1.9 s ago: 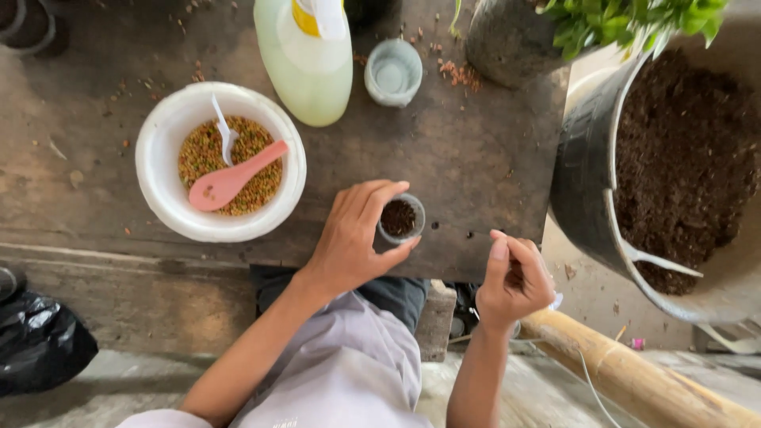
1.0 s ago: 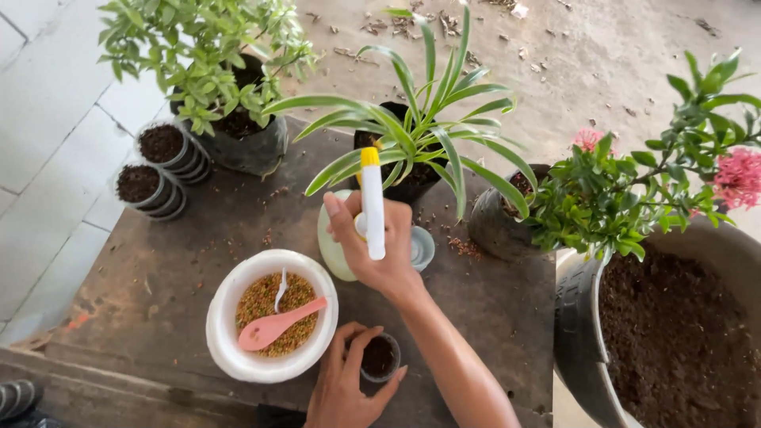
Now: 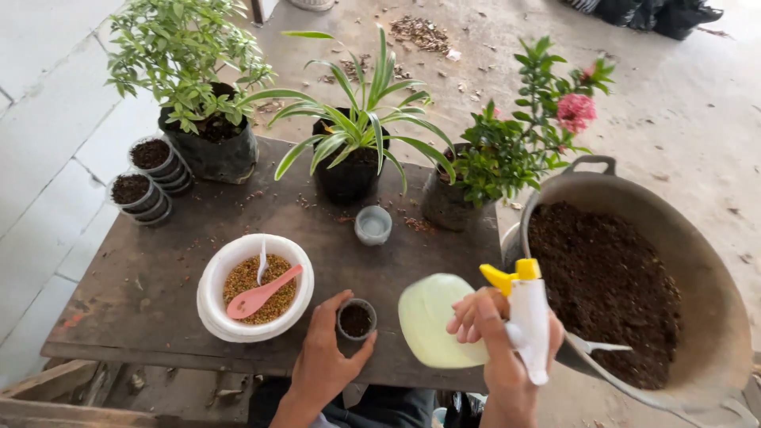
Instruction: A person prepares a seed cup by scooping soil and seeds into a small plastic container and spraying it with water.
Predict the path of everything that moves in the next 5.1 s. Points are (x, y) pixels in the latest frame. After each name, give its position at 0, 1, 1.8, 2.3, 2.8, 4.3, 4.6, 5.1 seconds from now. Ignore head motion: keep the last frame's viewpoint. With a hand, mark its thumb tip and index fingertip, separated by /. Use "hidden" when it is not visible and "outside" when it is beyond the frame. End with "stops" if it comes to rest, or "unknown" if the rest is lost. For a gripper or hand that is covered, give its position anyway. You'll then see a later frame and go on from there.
small clear plastic cup with soil: (356, 321) (380, 299) stops
spray bottle with yellow nozzle: (458, 321) (460, 354) (477, 425) (459, 426) (457, 408) (469, 422) (472, 427) (475, 400)
left hand: (372, 334)/(349, 293) (393, 313)/(389, 280) outside/(460, 375) outside/(444, 392) (433, 414)/(442, 374) (435, 422)/(440, 391) outside/(447, 398) (424, 412)/(419, 343)
right hand: (479, 297)/(474, 344) (484, 334)/(489, 311) (444, 333)/(440, 332) (394, 320)/(393, 319) (396, 304)/(412, 314) (386, 307)/(394, 316) (392, 306)/(402, 320) (489, 334)/(480, 330)

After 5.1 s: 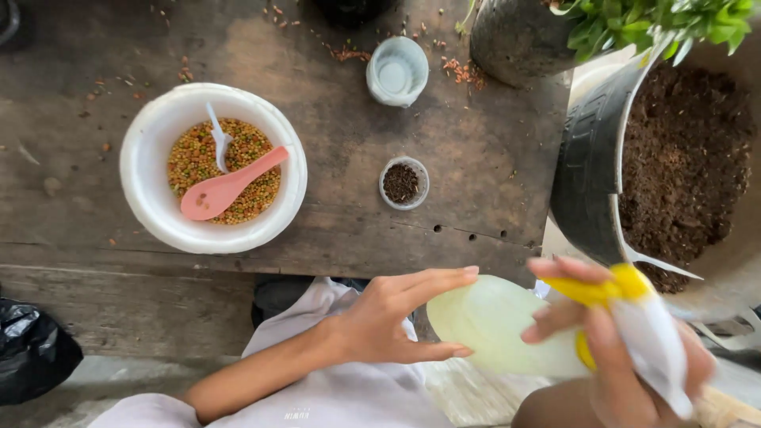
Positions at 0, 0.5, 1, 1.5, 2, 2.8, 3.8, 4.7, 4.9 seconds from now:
small clear plastic cup with soil: (403, 183) (403, 183) (411, 183) (414, 184) (361, 228) (341, 228) (352, 224) (349, 227) (357, 231)
spray bottle with yellow nozzle: (517, 327) (551, 230) (533, 102) (528, 75) (503, 82) stops
clean white plastic spoon: (219, 138) (219, 138) (219, 138) (219, 138) (219, 138) (236, 123) (273, 147) (328, 150) (406, 169)
left hand: (466, 354)/(471, 279) (427, 211)/(401, 153) (431, 202)/(415, 146) (435, 206)/(416, 147) (379, 248)/(350, 206) (350, 242)/(317, 203) (353, 236)/(326, 194) (348, 239)/(325, 198) (363, 242)/(336, 199)
right hand: (596, 310)/(573, 288) (680, 227)/(660, 223) (657, 34)/(634, 37) outside (555, 200)/(667, 183) (197, 144)/(180, 133) (254, 139)/(252, 132) (320, 119)/(324, 115) (423, 145)/(429, 143)

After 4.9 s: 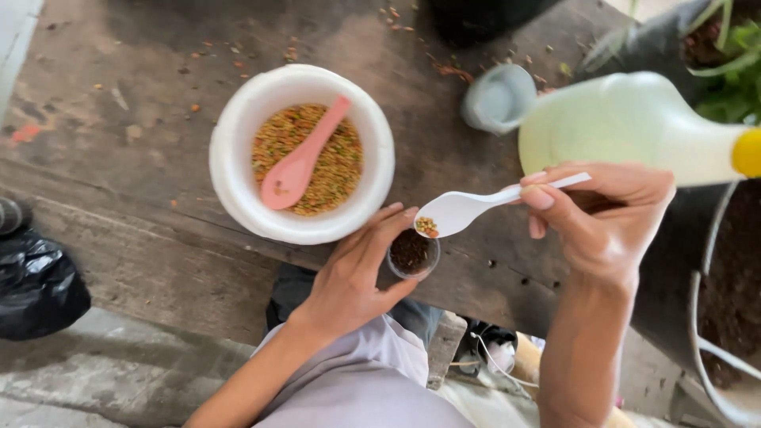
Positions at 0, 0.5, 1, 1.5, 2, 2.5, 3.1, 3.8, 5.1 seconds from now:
small clear plastic cup with soil: (413, 252) (428, 261) (430, 256) (427, 252) stops
clean white plastic spoon: (485, 202) (471, 252) (455, 256) (458, 256) (455, 255) (471, 256) (463, 262) (438, 274) (464, 267)
left hand: (423, 266)/(411, 218) (438, 285)/(435, 227) (440, 278)/(435, 224) (423, 277)/(429, 215) (423, 276)/(427, 214) (425, 269)/(424, 211) (427, 271)/(424, 214) stops
right hand: (528, 184)/(533, 183) (511, 245)/(512, 246) (483, 249)/(492, 254) (482, 245)/(493, 246) (477, 243)/(490, 243) (497, 255)/(507, 251) (487, 271)/(493, 270) (455, 281)/(460, 279) (481, 277)/(486, 275)

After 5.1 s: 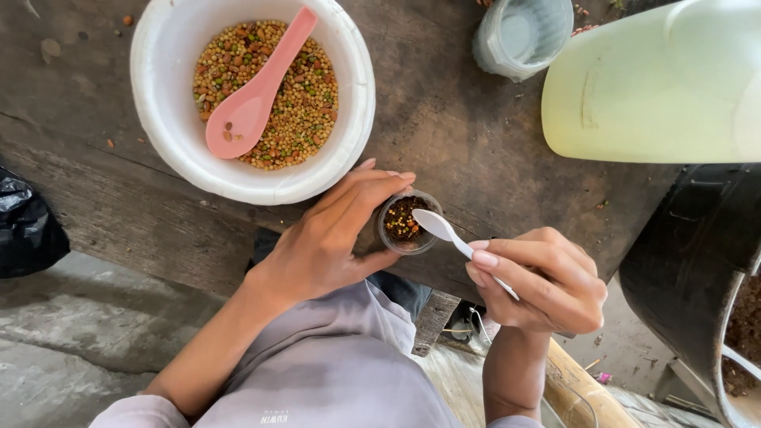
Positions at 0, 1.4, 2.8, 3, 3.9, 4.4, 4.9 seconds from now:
small clear plastic cup with soil: (409, 221) (391, 217) (376, 202) (378, 204) (388, 204) stops
clean white plastic spoon: (458, 243) (520, 202) (367, 115) (369, 122) (435, 221) (432, 221) (427, 232)
left hand: (414, 241)/(408, 183) (395, 238)/(398, 175) (368, 221)/(397, 171) (372, 227)/(400, 170) (390, 231)/(392, 150) stops
right hand: (473, 259)/(480, 257) (567, 206)/(560, 207) (386, 80)/(392, 90) (388, 101)/(397, 104) (466, 225)/(471, 220) (459, 230)/(465, 225) (443, 251)/(449, 249)

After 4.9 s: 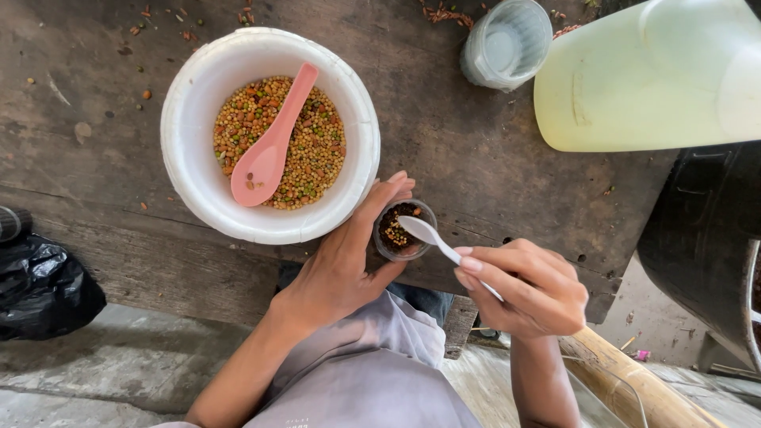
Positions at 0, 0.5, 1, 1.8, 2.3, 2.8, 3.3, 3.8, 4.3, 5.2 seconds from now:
small clear plastic cup with soil: (404, 229) (403, 231) (403, 235) (408, 240) (452, 252) (472, 253) (474, 263) (515, 268) (657, 297) (684, 324)
clean white plastic spoon: (442, 246) (482, 245) (427, 252) (324, 184) (324, 184) (324, 184) (324, 184) (324, 184) hidden hidden
soil-stained white plastic spoon: outside outside outside outside outside outside outside outside outside (738, 322)
left hand: (412, 249)/(402, 180) (408, 251)/(400, 181) (417, 255)/(405, 187) (408, 263)/(422, 201) (466, 268)/(468, 209) (431, 239)/(427, 220) (471, 296)/(485, 234) (507, 291)/(529, 250) (650, 314)/(686, 281) (691, 336)/(688, 300)
right hand: (461, 264)/(466, 261) (511, 271)/(516, 264) (453, 288)/(462, 274) (448, 215)/(452, 189) (548, 201)/(545, 182) (566, 218)/(561, 204) (611, 249)/(610, 234) (651, 293)/(644, 272) outside outside

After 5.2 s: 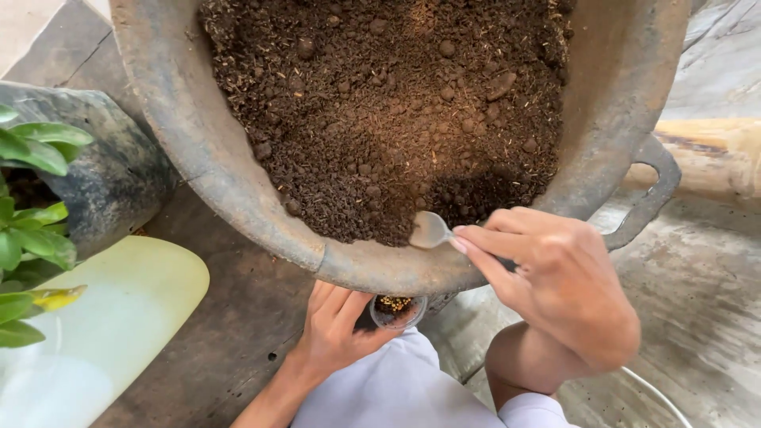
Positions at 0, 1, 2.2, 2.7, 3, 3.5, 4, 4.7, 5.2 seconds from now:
small clear plastic cup with soil: (397, 307) (384, 314) (349, 363) (310, 151) (324, 139) (342, 158) (334, 250) (178, 401) outside
spray bottle with yellow nozzle: (95, 327) (95, 327) (95, 327) (95, 327) (95, 327) (95, 327) (95, 327) (95, 327) (193, 361)
soil-stained white plastic spoon: (449, 237) (455, 230) (450, 240) (436, 160) (444, 143) (431, 158) (418, 226) (399, 319) (399, 319)
left hand: (413, 307)/(385, 282) (400, 324)/(373, 292) (382, 357)/(335, 340) (330, 195)/(276, 85) (337, 182)/(316, 97) (346, 193)/(338, 119) (362, 269)/(327, 208) (212, 397)/(137, 396) outside
right hand: (462, 246)/(455, 240) (467, 247)/(465, 241) (467, 254)/(459, 251) (455, 173)/(446, 164) (459, 152)/(452, 142) (442, 162)/(442, 158) (438, 229)/(432, 226) outside outside

